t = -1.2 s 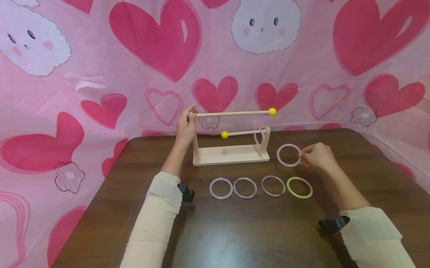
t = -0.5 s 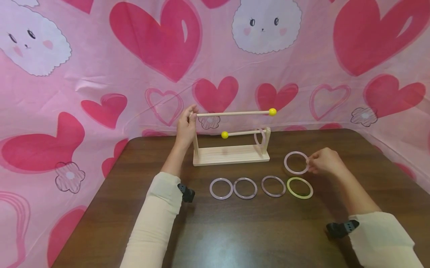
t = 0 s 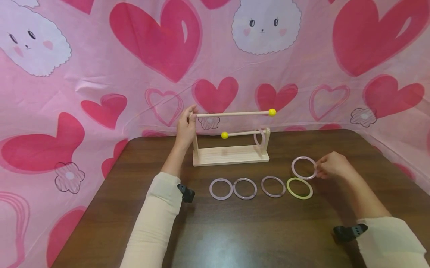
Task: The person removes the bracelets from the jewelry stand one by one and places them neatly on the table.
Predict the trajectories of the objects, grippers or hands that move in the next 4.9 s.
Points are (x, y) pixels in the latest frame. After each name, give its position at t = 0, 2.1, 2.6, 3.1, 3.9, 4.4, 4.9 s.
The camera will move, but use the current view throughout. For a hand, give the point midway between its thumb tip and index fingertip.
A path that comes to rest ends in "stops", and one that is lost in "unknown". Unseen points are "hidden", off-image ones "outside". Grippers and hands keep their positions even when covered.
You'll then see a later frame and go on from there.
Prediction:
pale pink bracelet: (304, 167) hidden (330, 189) stops

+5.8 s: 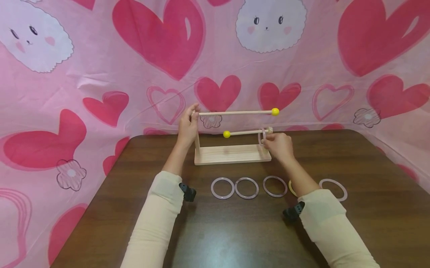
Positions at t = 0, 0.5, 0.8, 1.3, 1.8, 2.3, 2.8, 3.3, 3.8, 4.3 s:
pale pink bracelet: (262, 138) (261, 137) (260, 137) (258, 136) (253, 136) (244, 136) (237, 136) (235, 136) (232, 137) (228, 136)
right hand: (265, 139) (266, 139) (266, 139) (264, 137) (259, 137) (250, 137) (243, 138) (240, 139) (238, 139) (236, 138)

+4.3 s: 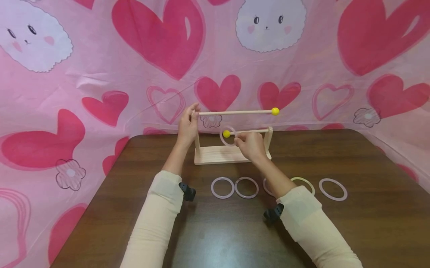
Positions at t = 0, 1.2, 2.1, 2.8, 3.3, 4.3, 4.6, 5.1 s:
pale pink bracelet: (228, 136) (242, 138) (256, 139) (264, 142) (271, 144) (290, 150) (296, 153) (307, 157)
right hand: (236, 138) (250, 141) (266, 141) (276, 143) (283, 145) (303, 151) (311, 155) (322, 158)

